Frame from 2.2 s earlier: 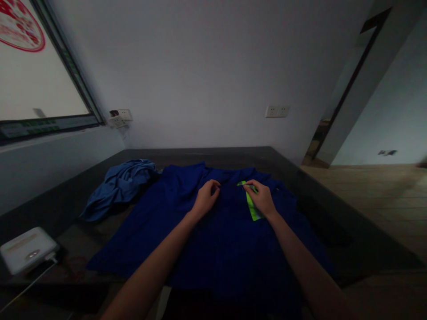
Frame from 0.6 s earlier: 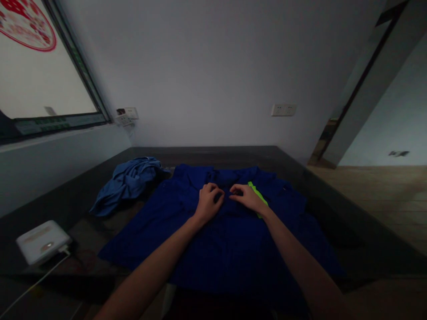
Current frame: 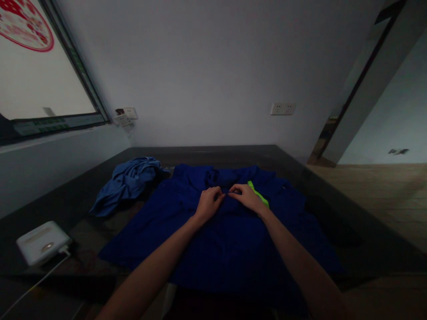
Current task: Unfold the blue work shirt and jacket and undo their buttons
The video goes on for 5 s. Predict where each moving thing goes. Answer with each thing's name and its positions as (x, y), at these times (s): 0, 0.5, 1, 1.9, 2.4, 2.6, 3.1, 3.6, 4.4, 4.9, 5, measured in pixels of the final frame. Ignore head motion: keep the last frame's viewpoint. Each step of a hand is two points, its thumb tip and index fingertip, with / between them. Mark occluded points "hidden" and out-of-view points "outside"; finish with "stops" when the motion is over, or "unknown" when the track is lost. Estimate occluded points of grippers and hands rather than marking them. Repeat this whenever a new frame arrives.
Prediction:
left hand: (224, 195)/(221, 199) (224, 197)/(224, 199) (225, 197)/(226, 191) (208, 191)/(210, 189) (215, 196)/(213, 193) (216, 197)/(216, 197) (222, 194)/(224, 194) (217, 192)/(220, 191) (222, 194)/(220, 196) stops
right hand: (229, 194)/(229, 194) (228, 193)/(226, 195) (227, 194)/(224, 194) (240, 180)/(242, 184) (247, 190)/(248, 191) (235, 191)/(230, 191) (224, 198)/(226, 194) (222, 197)/(224, 195) (225, 194)/(224, 192) stops

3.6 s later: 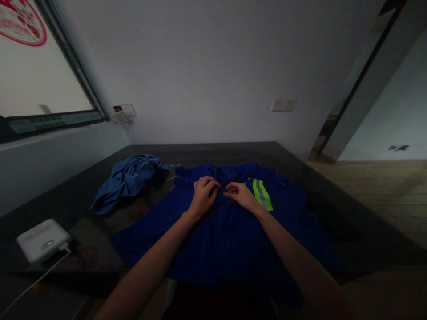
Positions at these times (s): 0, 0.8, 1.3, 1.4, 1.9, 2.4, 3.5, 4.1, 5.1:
left hand: (217, 189)/(220, 188) (221, 191)/(219, 193) (220, 191)/(218, 193) (220, 191)/(218, 193) (220, 192)/(220, 191) (220, 192)/(223, 188) (200, 189)/(202, 185) (216, 185)/(218, 188) (215, 189)/(218, 188)
right hand: (222, 193)/(224, 192) (225, 191)/(224, 189) (226, 190)/(224, 188) (225, 190)/(223, 189) (226, 189)/(222, 188) (224, 189)/(219, 189) (233, 184)/(232, 184) (233, 184)/(227, 184) (223, 193)/(223, 192)

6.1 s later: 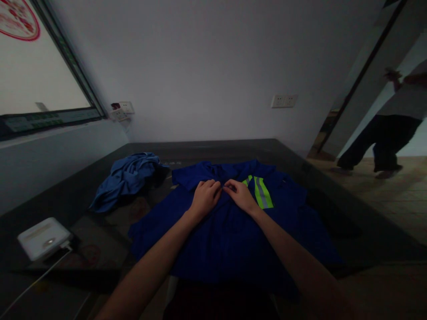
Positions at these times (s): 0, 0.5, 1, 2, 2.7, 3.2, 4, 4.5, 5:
left hand: (220, 189)/(219, 191) (220, 188)/(221, 181) (218, 189)/(221, 186) (208, 189)/(206, 189) (220, 184)/(219, 184) (216, 185)/(218, 183) (219, 188)/(217, 190) (220, 188)/(220, 191) (221, 188)/(221, 183)

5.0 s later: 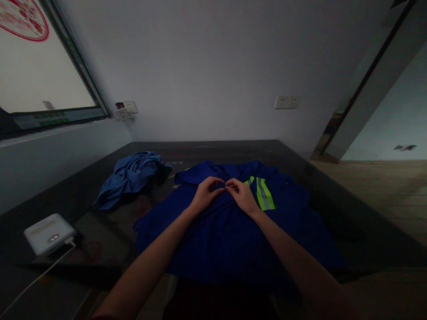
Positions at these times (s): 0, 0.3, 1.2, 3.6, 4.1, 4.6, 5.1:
dark blue work shirt with reflective stripe: (231, 220) (231, 221) (232, 221) (234, 207) (170, 153) (152, 163) (138, 171)
left hand: (222, 189)/(223, 183) (222, 187)/(224, 184) (216, 192)/(223, 173) (232, 198)/(230, 180) (169, 157)/(158, 147) unknown
right hand: (226, 187)/(224, 187) (226, 186)/(224, 187) (224, 209)/(222, 211) unknown

